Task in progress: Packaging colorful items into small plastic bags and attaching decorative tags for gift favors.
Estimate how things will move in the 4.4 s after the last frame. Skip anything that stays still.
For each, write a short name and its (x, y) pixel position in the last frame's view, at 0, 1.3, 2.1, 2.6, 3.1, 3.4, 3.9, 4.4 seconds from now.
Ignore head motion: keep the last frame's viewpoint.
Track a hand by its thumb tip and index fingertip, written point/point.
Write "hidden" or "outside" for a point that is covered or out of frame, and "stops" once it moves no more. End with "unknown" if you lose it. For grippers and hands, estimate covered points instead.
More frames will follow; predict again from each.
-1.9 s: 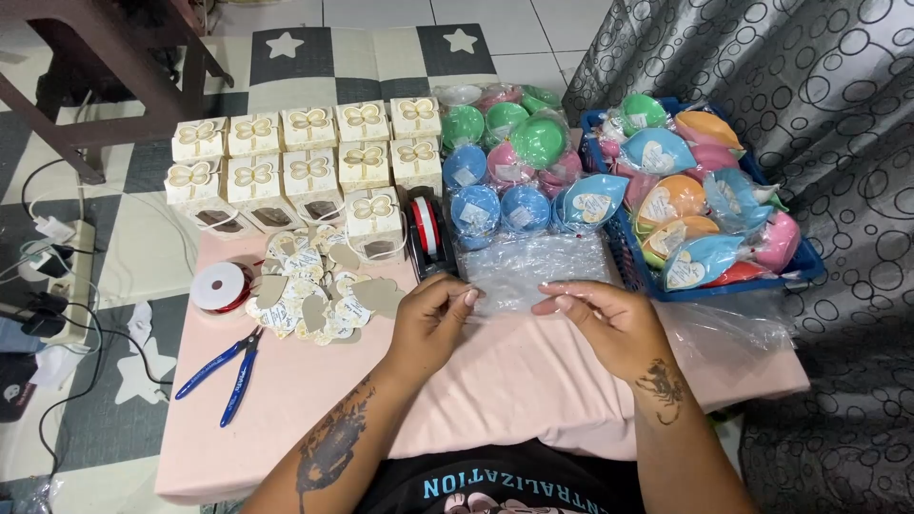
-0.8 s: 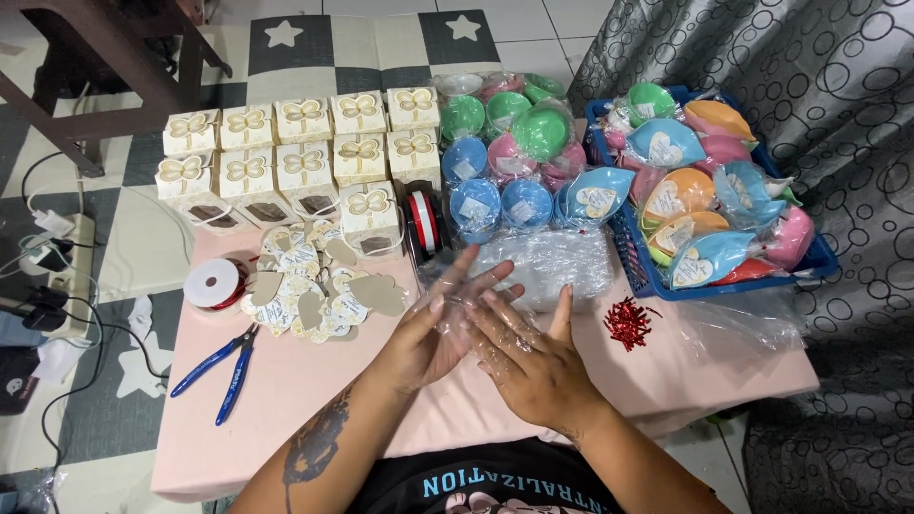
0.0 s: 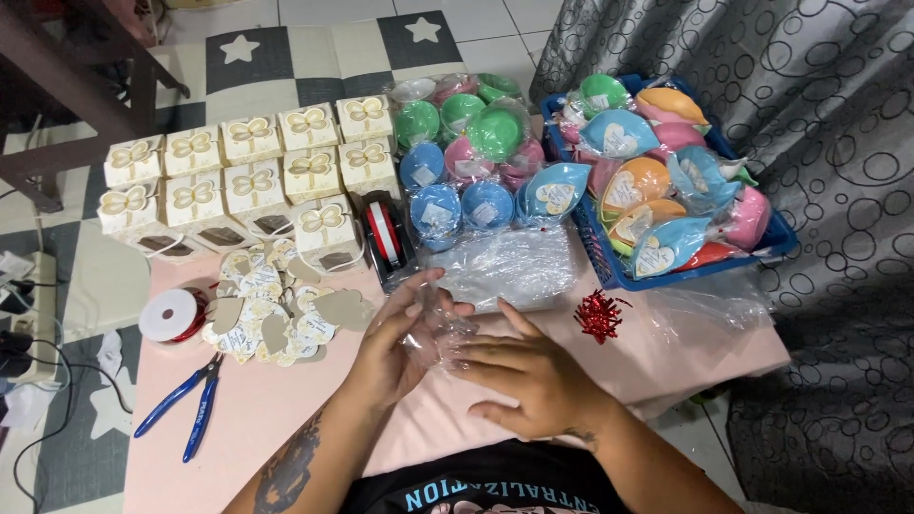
small clear plastic bag: (440, 336) (449, 337) (452, 343) (424, 321) (382, 302) (395, 304) (413, 297) (407, 298)
white leaf-shaped dish: (731, 168) (728, 170) (752, 176) (544, 282) (461, 318) (434, 324) (434, 312) (417, 307)
left hand: (420, 309)/(440, 273) (430, 317)/(459, 281) (431, 319)/(463, 285) (380, 299)/(416, 257) (321, 285)/(351, 245) (365, 300)/(385, 250) (412, 301)/(405, 257) (417, 301)/(410, 258)
right hand: (466, 410)/(451, 371) (734, 160)/(730, 160) (764, 180)/(772, 179) (547, 327)/(555, 322) (482, 360)/(492, 350) (452, 365)/(462, 354) (446, 353)/(449, 326) (468, 325)/(470, 311)

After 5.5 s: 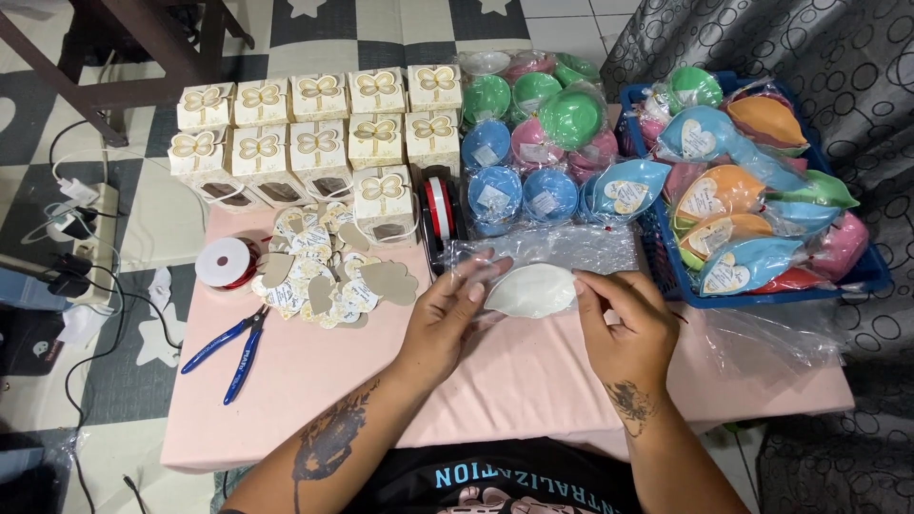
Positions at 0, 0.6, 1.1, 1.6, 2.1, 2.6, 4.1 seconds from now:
small clear plastic bag: (514, 283) (526, 300) (524, 306) (504, 337) (465, 355) (467, 352) (489, 336)
white leaf-shaped dish: (531, 291) (535, 300) (526, 307) (509, 338) (468, 358) (470, 354) (494, 336)
left hand: (480, 285)/(487, 255) (482, 287)/(502, 259) (482, 290)/(499, 270) (446, 316)/(459, 293) (383, 302)/(383, 281) (381, 290)/(383, 282) (435, 349)/(432, 288)
right hand: (584, 276)/(577, 273) (587, 277)/(584, 277) (574, 286)/(572, 282) (562, 302)/(554, 304) (515, 329)/(509, 328) (519, 328)/(513, 323) (544, 362)/(539, 361)

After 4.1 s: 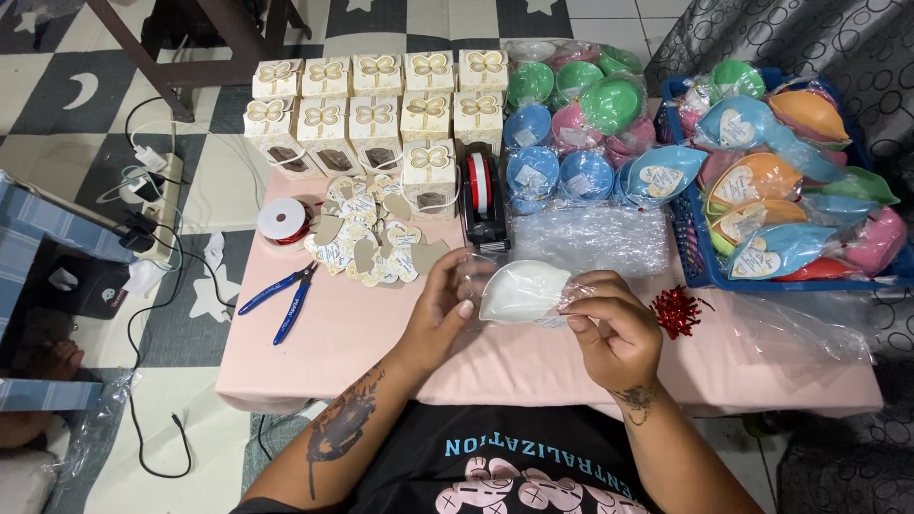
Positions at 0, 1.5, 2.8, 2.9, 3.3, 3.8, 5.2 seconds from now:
small clear plastic bag: (520, 291) (503, 296) (513, 303) (516, 312) (510, 336) (499, 331) (496, 340)
white leaf-shaped dish: (524, 291) (499, 298) (511, 307) (513, 316) (509, 342) (500, 339) (494, 347)
heart-shaped printed paper tag: (470, 287) (532, 294) (508, 306) (509, 321) (512, 348) (497, 339) (492, 350)
left hand: (468, 301)/(468, 249) (471, 276)/(492, 265) (477, 296)/(496, 274) (479, 300)/(500, 279) (497, 312)/(512, 305) (500, 306)/(508, 290) (495, 297)/(500, 316)
right hand: (570, 312)/(566, 313) (552, 283)/(552, 275) (552, 286)/(550, 286) (553, 289)/(547, 291) (524, 302)/(518, 299) (517, 304)/(516, 292) (515, 297)/(511, 289)

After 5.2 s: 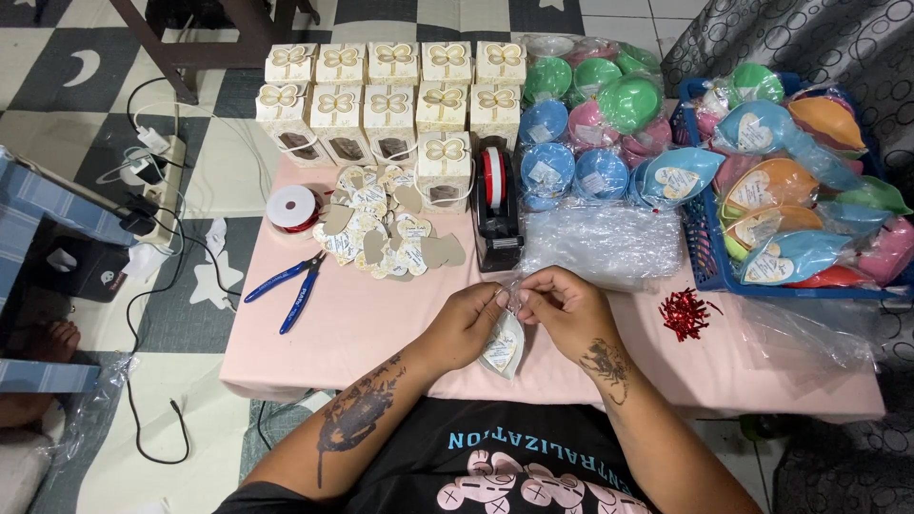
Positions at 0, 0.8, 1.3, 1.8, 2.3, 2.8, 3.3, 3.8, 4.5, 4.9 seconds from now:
small clear plastic bag: (504, 337) (498, 351) (493, 353) (489, 357) (489, 359) (494, 358) (488, 361) (496, 352) (511, 315) (490, 346)
white leaf-shaped dish: (503, 344) (497, 357) (492, 360) (488, 363) (489, 364) (494, 361) (488, 366) (496, 357) (502, 324) (489, 351)
heart-shaped printed paper tag: (500, 347) (495, 360) (491, 362) (486, 363) (488, 364) (491, 361) (485, 366) (493, 360) (488, 357) (484, 355)
left hand: (505, 293)/(509, 313) (519, 313)/(516, 325) (518, 318)/(531, 317) (528, 328)/(532, 327) (527, 340)/(526, 332) (531, 328)/(534, 328) (529, 331)/(537, 329) (523, 328)/(524, 307) (517, 320)/(521, 300) (515, 317)/(515, 305)
right hand: (525, 294)/(521, 286) (522, 302)/(512, 296) (529, 302)/(516, 301) (531, 313)/(512, 290) (523, 316)/(517, 312) (520, 314)/(510, 312) (522, 320)/(509, 316) (527, 317)/(520, 312) (539, 306)/(528, 299) (528, 320)/(521, 302)

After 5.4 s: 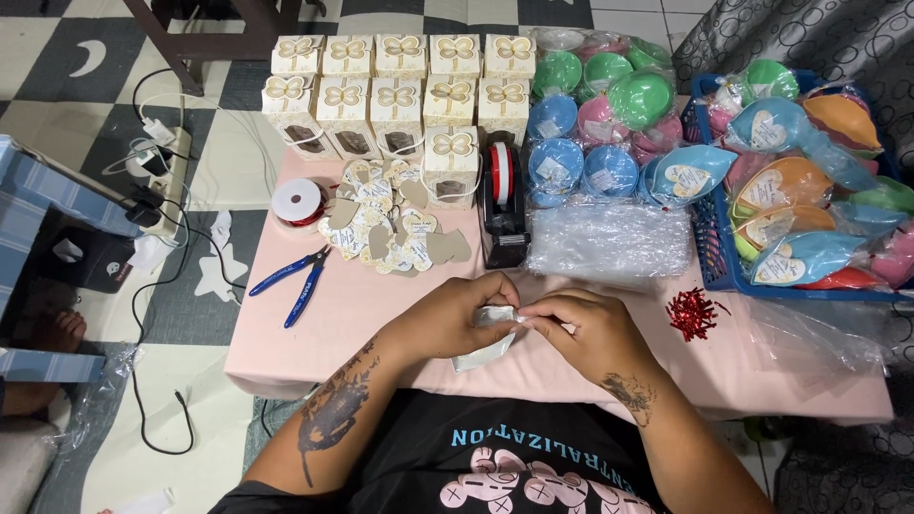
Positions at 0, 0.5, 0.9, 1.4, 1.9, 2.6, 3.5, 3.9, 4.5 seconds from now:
small clear plastic bag: (487, 340) (500, 315) (505, 315) (504, 316) (503, 317) (508, 337) (528, 342) (544, 338) (546, 348)
white leaf-shaped dish: (484, 346) (495, 318) (499, 316) (500, 316) (500, 317) (505, 344) (526, 348) (540, 343) (542, 352)
left hand: (515, 328)/(516, 302) (510, 333)/(507, 305) (517, 323)/(518, 308) (525, 320)/(524, 315) (522, 320)/(522, 318) (532, 342)/(530, 338) (557, 325)/(557, 323) (571, 317)/(573, 313) (571, 334)/(572, 328)
right hand: (530, 319)/(523, 310) (531, 313)/(526, 309) (536, 313)/(534, 309) (542, 305)/(535, 310) (535, 308)/(533, 305) (540, 325)/(549, 341) (569, 299)/(577, 331) (694, 288)/(681, 306) (702, 320)/(710, 307)

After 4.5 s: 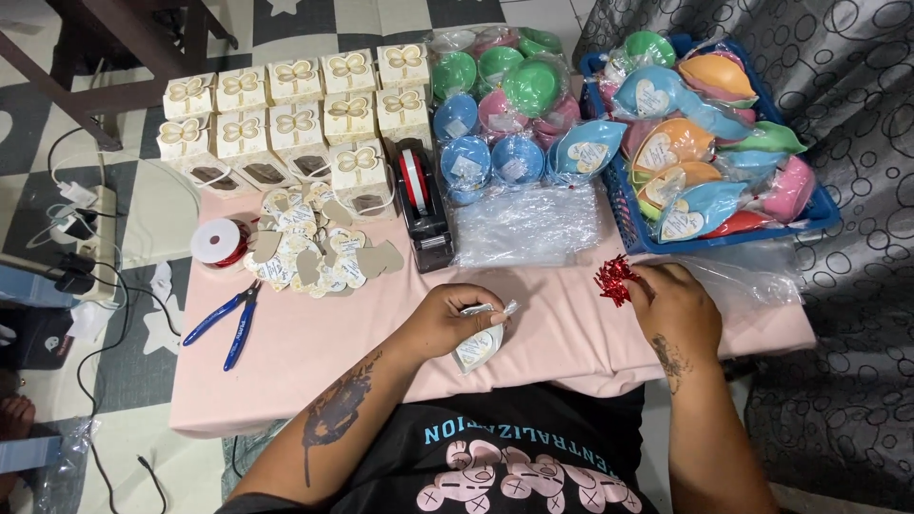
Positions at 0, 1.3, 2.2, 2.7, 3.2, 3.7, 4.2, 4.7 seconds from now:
red metallic twist tie: hidden (517, 293) (498, 298) (497, 296) (497, 299) (498, 307) stops
left hand: (503, 320)/(504, 314) (499, 310)/(501, 302) (495, 302)/(496, 293) (496, 304)/(496, 284) (495, 305)/(496, 291) stops
right hand: (628, 283)/(633, 269) (524, 294)/(526, 288) (509, 295)/(504, 287) (505, 304)/(505, 281) (506, 306)/(498, 283) (503, 304)/(496, 291) stops

